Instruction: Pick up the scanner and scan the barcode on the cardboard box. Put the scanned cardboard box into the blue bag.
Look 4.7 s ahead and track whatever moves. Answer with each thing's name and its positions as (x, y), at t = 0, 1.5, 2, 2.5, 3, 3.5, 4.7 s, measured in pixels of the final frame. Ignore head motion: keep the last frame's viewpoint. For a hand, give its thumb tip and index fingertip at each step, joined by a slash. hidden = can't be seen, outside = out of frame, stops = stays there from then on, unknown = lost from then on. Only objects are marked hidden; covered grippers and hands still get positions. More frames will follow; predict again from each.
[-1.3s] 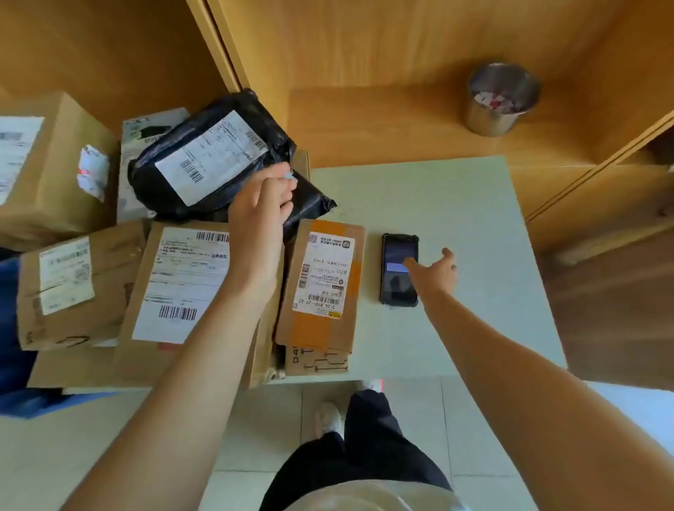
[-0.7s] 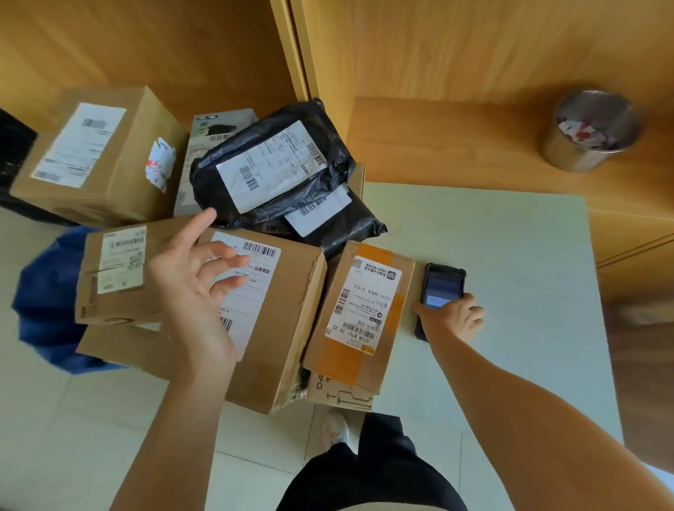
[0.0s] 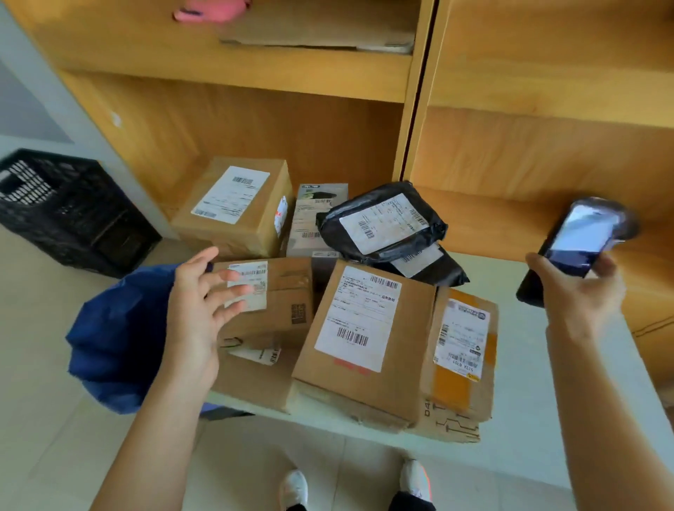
black handheld scanner: (570, 251) (304, 171) (274, 178) (197, 168) (141, 258) (174, 307) (127, 200)
tall brown cardboard box: (236, 208) (236, 208) (236, 207) (160, 190) (111, 278) (154, 329) (125, 333)
left hand: (205, 259)/(216, 243) (165, 170)/(178, 166) (193, 184)/(200, 189) (111, 177)/(125, 174) (68, 264)/(81, 273) (135, 325)/(135, 326) (80, 175)/(91, 167)
right hand: (529, 251)/(575, 248) (308, 201)/(322, 167) (267, 176)/(278, 193) (193, 163)/(206, 179) (135, 260)/(144, 264) (159, 304)/(188, 317) (118, 210)/(150, 195)

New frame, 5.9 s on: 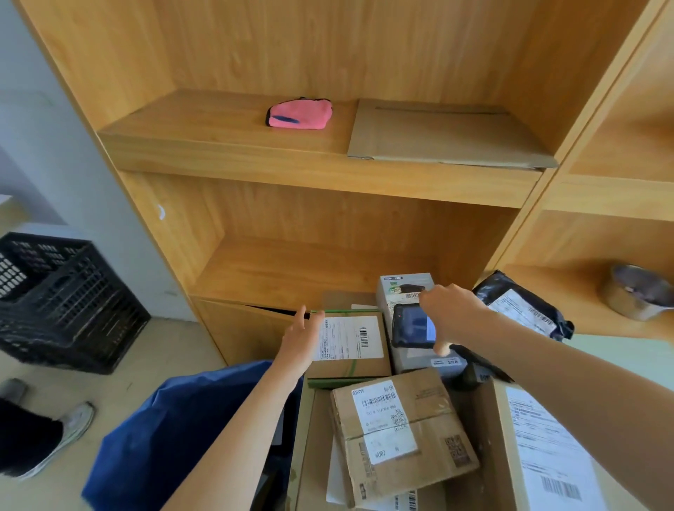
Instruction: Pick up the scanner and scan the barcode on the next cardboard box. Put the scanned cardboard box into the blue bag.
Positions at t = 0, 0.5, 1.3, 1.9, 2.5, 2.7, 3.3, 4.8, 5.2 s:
black handheld scanner: (430, 329) (388, 319) (363, 319) (222, 358) (230, 445) (236, 454) (230, 429) (472, 330) (483, 335)
cardboard box with green tape: (350, 346) (350, 346) (338, 342) (204, 385) (219, 469) (227, 479) hidden hidden hidden
left hand: (320, 309)/(303, 303) (324, 326)/(312, 318) (306, 334)/(309, 338) (158, 390)/(166, 391) (182, 474)/(190, 464) (196, 482)/(197, 475) (173, 422)/(163, 415) (370, 278)/(361, 271) (380, 280)/(369, 276)
right hand: (438, 352)/(430, 310) (371, 330)/(390, 323) (346, 320)/(361, 319) (201, 367)/(218, 360) (209, 457)/(226, 451) (214, 460)/(238, 461) (209, 444)/(238, 432) (476, 323)/(475, 306) (494, 319)/(482, 304)

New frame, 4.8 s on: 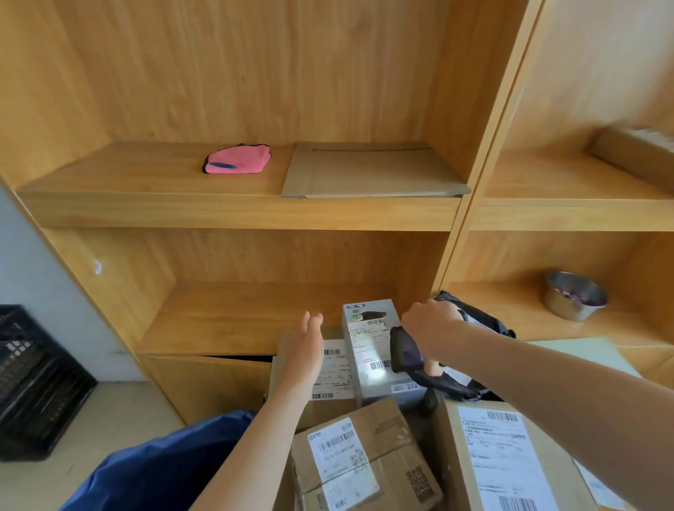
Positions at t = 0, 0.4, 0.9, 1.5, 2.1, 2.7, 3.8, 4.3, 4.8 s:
black handheld scanner: (419, 353) (430, 357) (430, 340) (394, 329) (393, 327) (302, 321) outside outside (172, 469)
grey and white product box: (378, 351) (378, 351) (378, 351) (378, 351) (381, 352) (286, 350) outside outside outside
left hand: (315, 314)/(308, 307) (326, 314)/(318, 311) (332, 319)/(328, 333) (342, 328)/(338, 336) (353, 343)/(366, 352) (254, 340)/(263, 346) outside outside (126, 455)/(136, 455)
right hand: (421, 346)/(419, 329) (437, 340)/(426, 326) (443, 332)/(432, 313) (389, 347)/(405, 328) (375, 323)/(396, 327) (281, 324)/(300, 328) outside outside (145, 482)/(175, 466)

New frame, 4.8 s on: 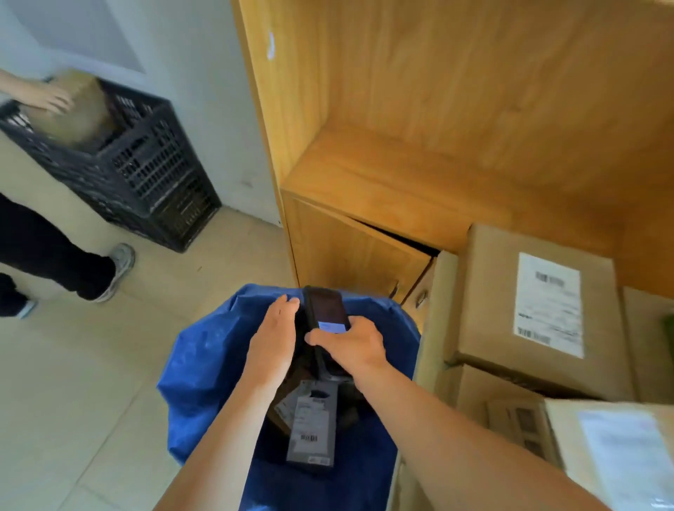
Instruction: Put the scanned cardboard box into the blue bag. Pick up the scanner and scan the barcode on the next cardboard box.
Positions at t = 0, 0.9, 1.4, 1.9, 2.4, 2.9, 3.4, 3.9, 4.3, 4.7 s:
black handheld scanner: (329, 331) (669, 277) outside outside (647, 293) (605, 293) (614, 233) (363, 248) (325, 340) (334, 377)
wide flat cardboard box with white scribble: (541, 311) (541, 311) (541, 311) (541, 311) (541, 310) (531, 309) (501, 251) (291, 297) (278, 383) (302, 405)
left hand: (290, 298)/(292, 299) (627, 204)/(574, 195) (622, 244)/(619, 259) (545, 252)/(512, 244) (500, 269)/(467, 261) (484, 269)/(469, 271) (455, 205)/(427, 205) (194, 272)/(209, 275) (201, 368)/(197, 364) (248, 387)/(249, 383)
right hand: (305, 334)/(328, 326) (646, 299)/outside outside outside (622, 291)/(632, 296) (585, 299)/(606, 286) (595, 224)/(615, 222) (338, 255)/(362, 236) (297, 355)/(318, 332) (316, 387)/(335, 373)

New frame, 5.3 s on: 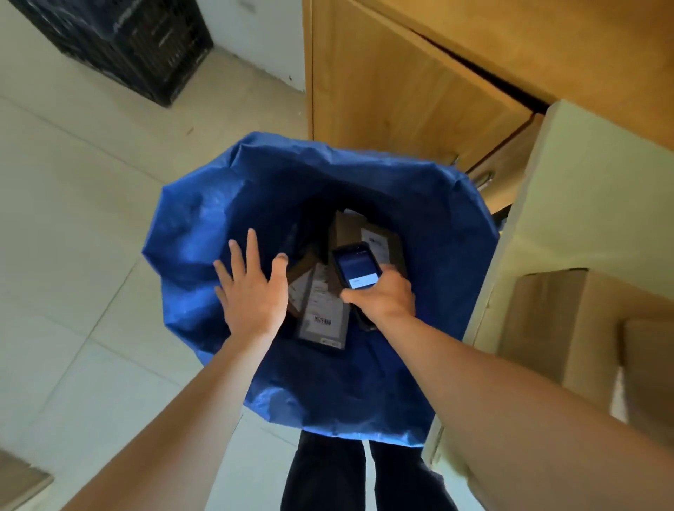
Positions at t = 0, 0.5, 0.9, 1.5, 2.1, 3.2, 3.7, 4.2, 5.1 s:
black handheld scanner: (361, 282) (412, 214) outside hidden hidden hidden hidden hidden hidden
left hand: (279, 254)/(250, 230) (335, 141)/(327, 152) unknown
right hand: (337, 296)/(369, 273) (384, 237)/(436, 179) outside unknown

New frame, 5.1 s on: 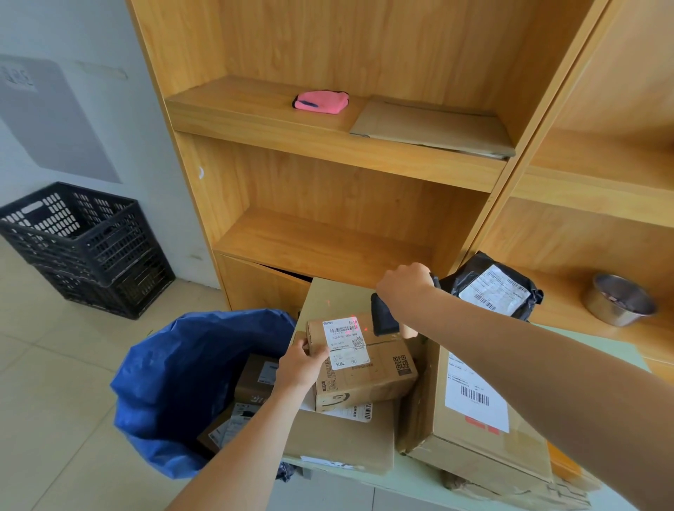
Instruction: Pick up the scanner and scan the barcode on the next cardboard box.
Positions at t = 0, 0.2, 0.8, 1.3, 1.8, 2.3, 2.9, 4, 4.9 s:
black handheld scanner: (395, 311) (389, 318) (390, 332) (385, 328) (411, 311) (451, 322) (567, 366) (568, 387) (539, 380)
left hand: (329, 345)/(319, 344) (328, 346)/(318, 345) (328, 347)/(315, 340) (327, 347)/(314, 339) (327, 348)/(314, 340) (321, 337)/(310, 326) (457, 330)/(443, 324) (461, 354)/(442, 348) (468, 361)/(438, 362)
right hand: (399, 302)/(397, 294) (395, 310)/(394, 302) (404, 332)/(397, 315) (394, 316)/(389, 305) (416, 308)/(413, 296) (469, 336)/(461, 303) (574, 394)/(576, 347) (579, 416)/(577, 366) (520, 388)/(543, 380)

